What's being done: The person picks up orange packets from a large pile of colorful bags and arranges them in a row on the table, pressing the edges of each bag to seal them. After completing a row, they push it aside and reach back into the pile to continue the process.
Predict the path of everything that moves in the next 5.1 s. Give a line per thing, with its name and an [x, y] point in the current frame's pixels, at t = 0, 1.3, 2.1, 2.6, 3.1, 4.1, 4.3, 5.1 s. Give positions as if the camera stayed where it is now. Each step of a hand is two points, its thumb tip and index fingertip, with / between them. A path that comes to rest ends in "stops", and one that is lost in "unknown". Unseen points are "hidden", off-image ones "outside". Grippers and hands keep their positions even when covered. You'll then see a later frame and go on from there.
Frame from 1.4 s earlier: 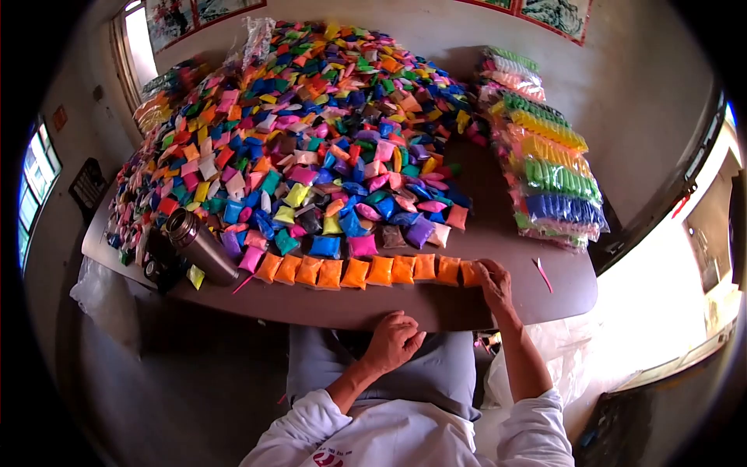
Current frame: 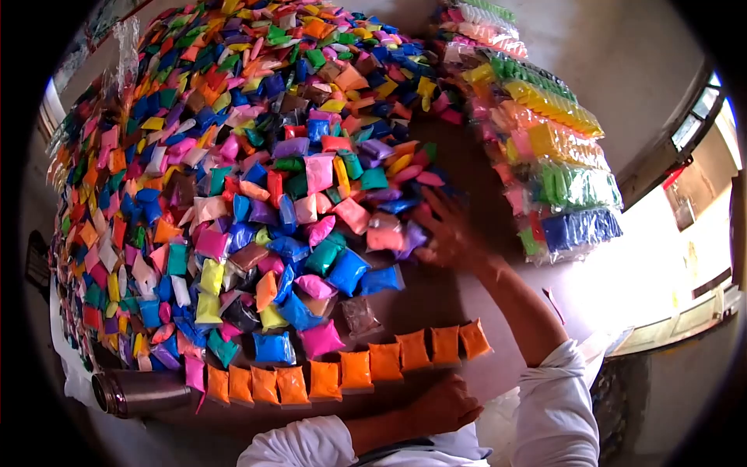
orange packet: hidden [418, 210] [473, 255] [509, 366] [497, 381] [493, 387] stops
left hand: [482, 411]/[472, 407] [481, 409]/[464, 413] [476, 409]/[464, 410] [483, 396]/[479, 392] [490, 403]/[479, 398] [490, 404]/[481, 399] [484, 403]/[471, 400] [478, 405]/[467, 402]
right hand: [419, 249]/[414, 215] [457, 189]/[462, 164] [493, 246]/[473, 248] [513, 367]/[499, 362] [503, 389]/[487, 377] [496, 379]/[485, 375] [498, 378]/[483, 372] [490, 400]/[474, 386]

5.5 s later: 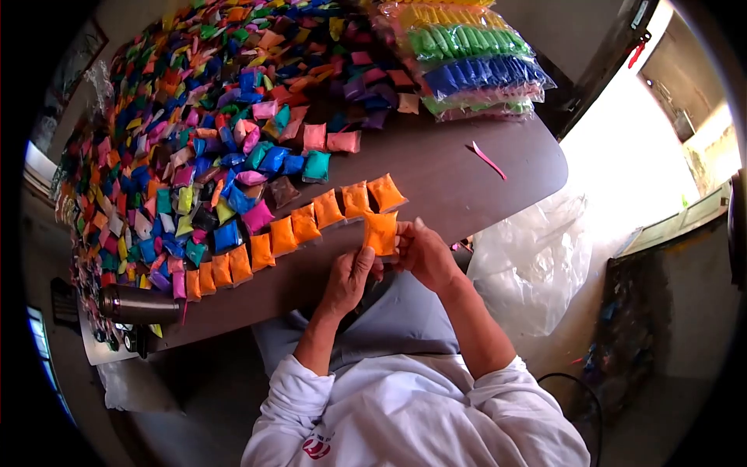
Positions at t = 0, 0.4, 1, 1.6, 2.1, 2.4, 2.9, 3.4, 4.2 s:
orange packet: [381, 232] [383, 236] [385, 240] [389, 246] [384, 244] [394, 242] [417, 179] [402, 177] [404, 173]
left hand: [370, 249]/[380, 262] [377, 253]/[383, 262] [377, 257]/[382, 267] [392, 267]/[382, 270] [390, 270]/[384, 264] [388, 268]/[382, 264] [390, 269]/[382, 270] [391, 269]/[382, 272] [388, 281]/[383, 277]
right hand: [417, 215]/[387, 230] [393, 241]/[383, 241] [402, 227]/[414, 232] [402, 241]/[387, 240] [385, 242]/[378, 242] [388, 246]/[383, 242] [414, 171]/[420, 158] [389, 195]/[390, 178] [333, 221]/[322, 200]

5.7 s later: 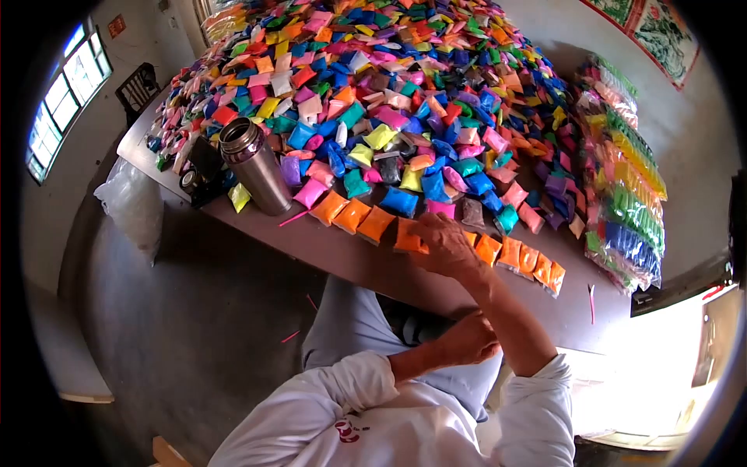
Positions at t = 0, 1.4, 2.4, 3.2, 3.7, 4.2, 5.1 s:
orange packet: hidden hidden hidden [501, 139] [539, 261] [515, 337] [516, 337]
left hand: [501, 344]/[511, 329] [495, 349]/[485, 348] [486, 355]/[479, 350] [481, 356]/[478, 349] [502, 350]/[494, 347] [510, 355]/[504, 341] [507, 344]/[500, 336]
right hand: [416, 253]/[413, 228] [541, 272]/[550, 255] [470, 148]/[485, 131] [500, 147]/[505, 140] [546, 261]/[541, 254] [527, 340]/[514, 330] [522, 335]/[511, 334]

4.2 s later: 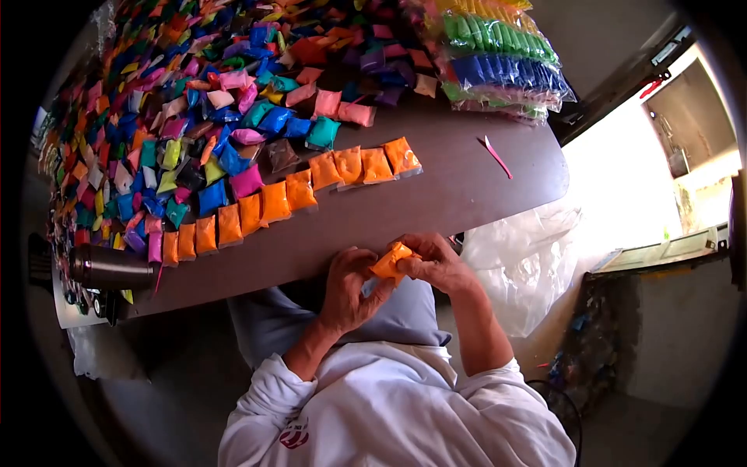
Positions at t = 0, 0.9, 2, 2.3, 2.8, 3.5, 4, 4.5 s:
left hand: [396, 285]/[385, 269] [385, 274]/[379, 265] [384, 274]/[379, 268] [384, 274]/[378, 267] [384, 274]/[381, 268] [388, 281]/[385, 270] stops
right hand: [400, 261]/[387, 252] [399, 254]/[388, 257] [401, 257]/[391, 254] [397, 252]/[388, 250] [425, 261]/[391, 258] [391, 265]/[392, 260] [398, 264]/[386, 249] [397, 260]/[388, 247]

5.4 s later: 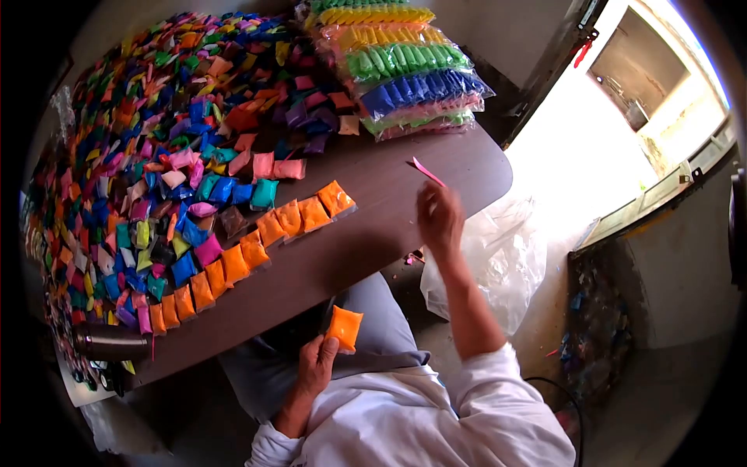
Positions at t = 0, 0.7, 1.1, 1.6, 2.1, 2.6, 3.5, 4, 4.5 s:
orange packet: [344, 328] [317, 317] [314, 304] [314, 299] [311, 298] [314, 301] stops
pink plastic tool: [427, 173] [406, 169] [319, 301] [325, 283] hidden hidden [309, 268] stops
left hand: [334, 339]/[340, 343] [306, 329]/[321, 334] [306, 316]/[324, 317] [308, 310]/[323, 315] [311, 310]/[325, 316] [312, 311]/[323, 318] [308, 315]/[321, 323] stops
right hand: [423, 196]/[427, 187] [412, 173]/[413, 168] [329, 305]/[331, 300] [328, 281]/[335, 279] [312, 295]/[317, 291] [310, 286]/[316, 282] [313, 264]/[320, 263] [311, 274]/[313, 270] [309, 268]/[312, 267]

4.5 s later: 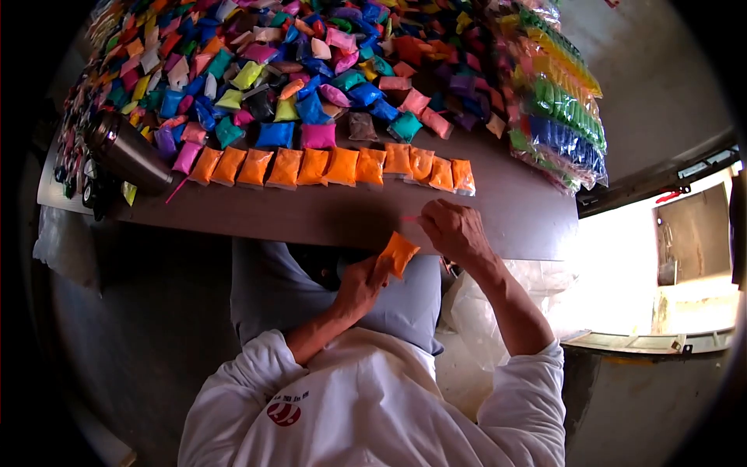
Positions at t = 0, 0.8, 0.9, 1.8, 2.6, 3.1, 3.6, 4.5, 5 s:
pink plastic tool: [411, 218] [411, 236] [404, 251] [431, 233] [398, 249] [412, 231] [409, 227] [408, 226] [401, 246]
left hand: [389, 260]/[386, 275] [386, 260]/[387, 276] [387, 259]/[388, 275] [387, 269]/[396, 279] [392, 257]/[400, 261] [388, 252]/[392, 267] [389, 254]/[395, 265] [390, 254]/[392, 268] [392, 249]/[398, 264]
right hand: [425, 218]/[429, 219] [425, 237]/[432, 240] [413, 251]/[422, 254] [428, 255]/[415, 243] [413, 256]/[416, 254] [430, 238]/[433, 240] [425, 232]/[426, 231] [421, 228]/[428, 231] [411, 240]/[418, 245]

